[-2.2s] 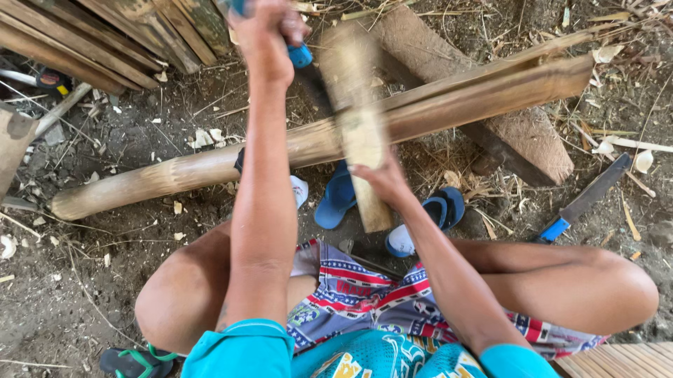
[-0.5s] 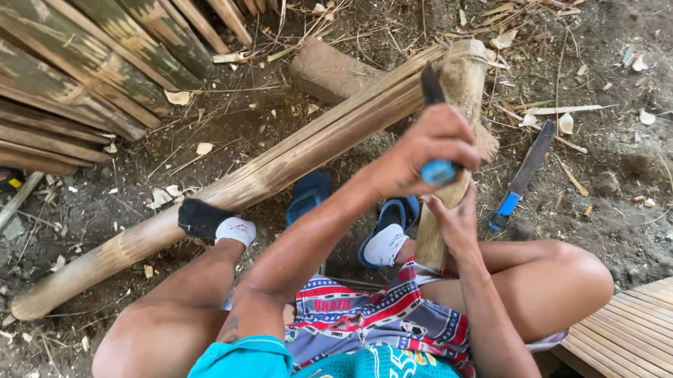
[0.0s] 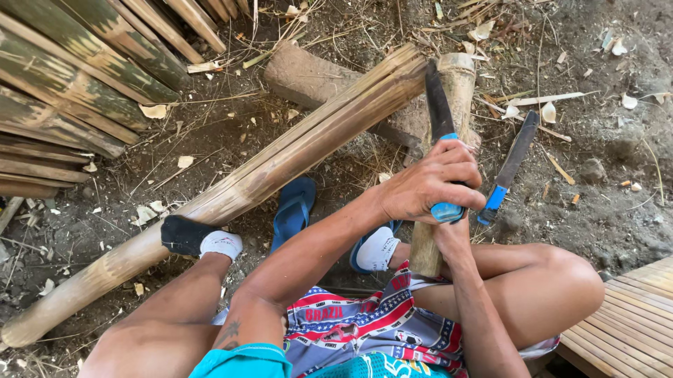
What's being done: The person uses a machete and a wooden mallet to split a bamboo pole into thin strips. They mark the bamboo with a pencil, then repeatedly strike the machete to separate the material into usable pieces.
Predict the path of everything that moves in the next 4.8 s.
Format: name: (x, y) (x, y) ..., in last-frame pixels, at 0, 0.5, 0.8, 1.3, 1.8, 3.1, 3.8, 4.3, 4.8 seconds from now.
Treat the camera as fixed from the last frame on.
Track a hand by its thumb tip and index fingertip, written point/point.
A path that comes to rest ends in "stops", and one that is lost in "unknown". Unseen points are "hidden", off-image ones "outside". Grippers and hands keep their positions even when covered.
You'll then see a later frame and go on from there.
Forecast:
pointed machete with blue and black handle: (442, 126) (443, 126) (434, 111) (391, 58) (380, 66) (380, 55) (308, 72) (227, 80) (161, 133)
wooden club mallet: (447, 158) (443, 161) (444, 162) (595, 141) (608, 124) (643, 107) (528, 72) (299, 149) (430, 84)
left hand: (459, 228)/(480, 208) (455, 228)/(479, 210) (438, 180)/(448, 169) (369, 67)/(374, 64) (358, 70)/(370, 64) (355, 49)/(365, 45) (259, 60)/(262, 53) (252, 64)/(250, 65) (59, 102)/(82, 119)
right hand: (426, 202)/(435, 188) (424, 205)/(429, 197) (428, 202)/(448, 179) (549, 163)/(605, 147) (581, 149)/(656, 132) (599, 90)/(650, 64) (446, 110)/(480, 71) (312, 183)/(324, 151) (367, 115)/(393, 91)

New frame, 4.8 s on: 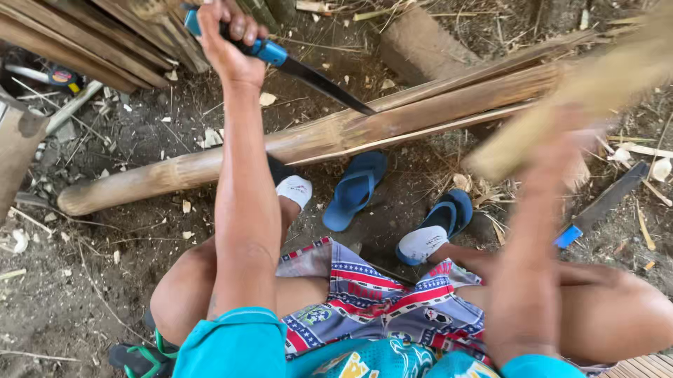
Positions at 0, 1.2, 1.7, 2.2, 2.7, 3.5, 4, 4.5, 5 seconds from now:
pointed machete with blue and black handle: (286, 63) (337, 57) (608, 135) (603, 139) (603, 136) (589, 107) (526, 99) (430, 90) (418, 82)
wooden club mallet: (573, 100) (514, 158) (546, 180) (546, 179) (542, 181) outside outside (459, 128) (555, 129)
left hand: (217, 2)/(226, 26) (365, 27)/(355, 25) (605, 238)/(640, 228) (577, 243)/(618, 230) (576, 239)/(609, 222) (626, 115)/(641, 115) (523, 112)/(533, 103) (446, 86)/(452, 77) (398, 70)/(395, 74)
right hand: (489, 112)/(520, 95) (480, 206)/(517, 183) (510, 219)/(525, 207) (511, 222)/(519, 213) (503, 219)/(534, 203) outside outside (452, 183)/(493, 143) (521, 175)/(558, 153)

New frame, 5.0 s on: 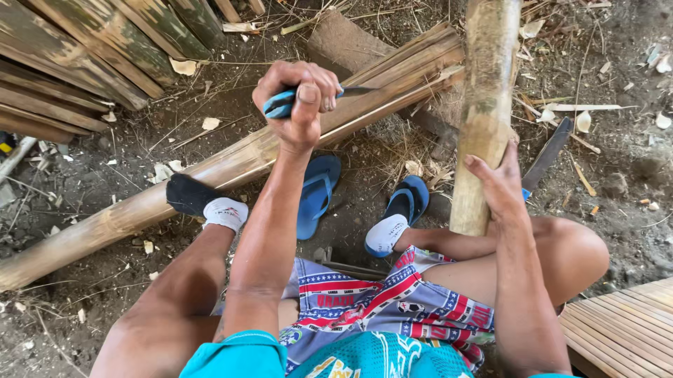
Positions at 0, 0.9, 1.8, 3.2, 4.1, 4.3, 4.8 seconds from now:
pointed machete with blue and black handle: (334, 92) (343, 129) (305, 82) (217, 120) (555, 102) (605, 99) (542, 183)
wooden club mallet: (486, 110) (531, 102) (347, 130) (293, 155) (604, 161) outside (538, 211)
left hand: (310, 85)/(312, 88) (349, 119)/(355, 121) (335, 85)/(324, 69) (179, 81)/(182, 85) (626, 239)/outside (651, 229)/outside (524, 240)/(538, 248)
right hand: (464, 160)/(494, 132) (495, 143)/(533, 117) (346, 178)/(364, 151) (298, 196)/(310, 170) (638, 225)/(620, 186) outside (521, 240)/(557, 238)

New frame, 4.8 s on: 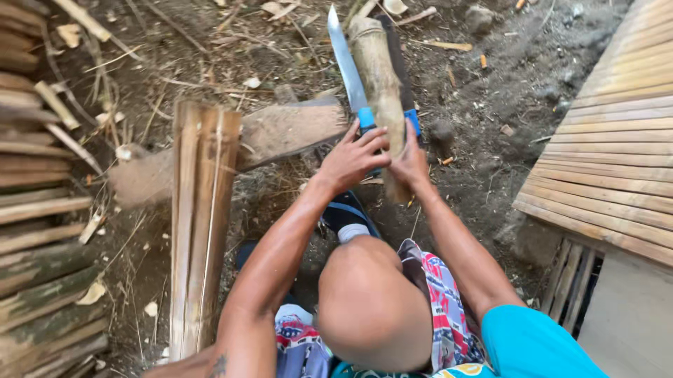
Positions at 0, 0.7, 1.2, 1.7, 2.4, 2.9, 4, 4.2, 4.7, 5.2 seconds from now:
long bamboo pole: (189, 331) (189, 331) (189, 331) (140, 301) (171, 299) (170, 302) (169, 288) (167, 288) (167, 289) (166, 281)
pointed machete with blue and black handle: (355, 89) (358, 122) (342, 84) stops
wooden club mallet: (385, 105) (371, 103) stops
yellow pencil: hidden hidden (348, 145) (232, 122) (244, 151) (242, 156) (253, 147) (249, 147) (253, 143) (249, 147)
left hand: (370, 165)/(384, 161) (361, 184)/(372, 178) (326, 163)/(328, 147) (229, 187)/(165, 157) (257, 221)/(204, 173) (254, 224)/(202, 174) (264, 191)/(212, 163) (262, 190)/(210, 163) (256, 192)/(203, 166) (254, 191)/(201, 161)
right hand: (385, 152)/(412, 117) (403, 197)/(409, 199) (350, 139)/(351, 139) (226, 126)/(223, 122) (240, 154)/(235, 152) (239, 159)/(236, 158) (246, 148)/(243, 143) (243, 149)/(242, 146) (245, 145)/(242, 141) (241, 148)/(240, 145)

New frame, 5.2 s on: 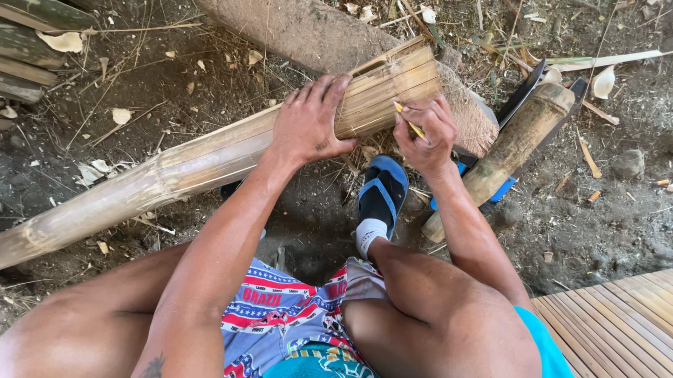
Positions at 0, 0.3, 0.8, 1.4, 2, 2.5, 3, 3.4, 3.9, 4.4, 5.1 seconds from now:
yellow pencil: (411, 122) (413, 122) (416, 124) (412, 123) (420, 129) (418, 117) (429, 137) (420, 137) (417, 134) (417, 138) (429, 130)
left hand: (358, 148)/(343, 74) (356, 150)/(343, 75) (356, 150)/(343, 77) (357, 149)/(344, 75) (348, 138)/(341, 67) (347, 138)/(340, 66) (351, 151)/(358, 84) (368, 158)/(369, 82) (368, 157)/(373, 86) (368, 149)/(369, 77) (372, 159)/(372, 84)
right hand: (400, 112)/(408, 114) (404, 112)/(410, 116) (407, 117)/(413, 119) (404, 113)/(413, 117) (412, 123)/(417, 123) (408, 107)/(414, 110) (417, 130)/(426, 128) (412, 129)/(419, 129) (409, 126)/(416, 125) (409, 128)/(417, 132) (413, 118)/(426, 123)

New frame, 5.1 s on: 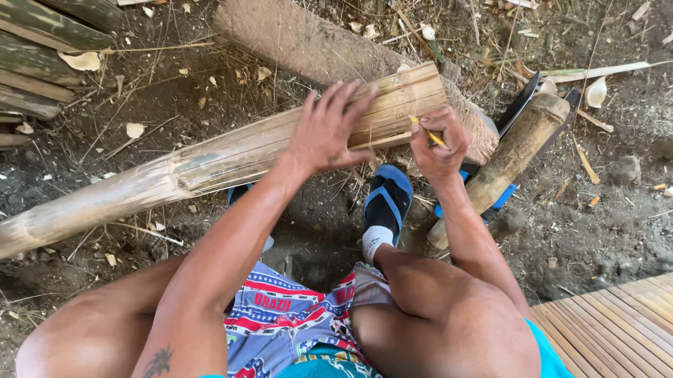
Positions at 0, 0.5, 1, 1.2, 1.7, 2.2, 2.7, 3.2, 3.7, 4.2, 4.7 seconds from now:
long bamboo pole: (219, 161) (221, 155) (219, 155) (220, 167) (224, 164) (221, 164) (223, 160) (221, 157) (226, 153) (222, 152) (223, 141)
yellow pencil: (431, 134) (415, 131) (426, 141) (424, 147) (416, 144) (430, 137) (413, 138) (421, 133) (423, 126) (432, 121) (422, 99)
left hand: (376, 164)/(374, 91) (370, 160)/(371, 84) (366, 152)/(370, 77) (360, 154)/(374, 89) (363, 157)/(376, 89) (371, 166)/(369, 93) (373, 160)/(365, 89) (368, 143)/(366, 68) (364, 141)/(363, 65) (363, 136)/(369, 65) (366, 129)/(361, 60)
right hand: (415, 123)/(428, 127) (405, 122)/(412, 125) (415, 126)/(422, 130) (415, 135)/(423, 136) (406, 133)/(413, 138) (422, 120)/(428, 122) (404, 127)/(409, 131) (413, 125)/(418, 124) (413, 117)/(420, 122) (423, 113)/(431, 115) (412, 93)/(420, 95)

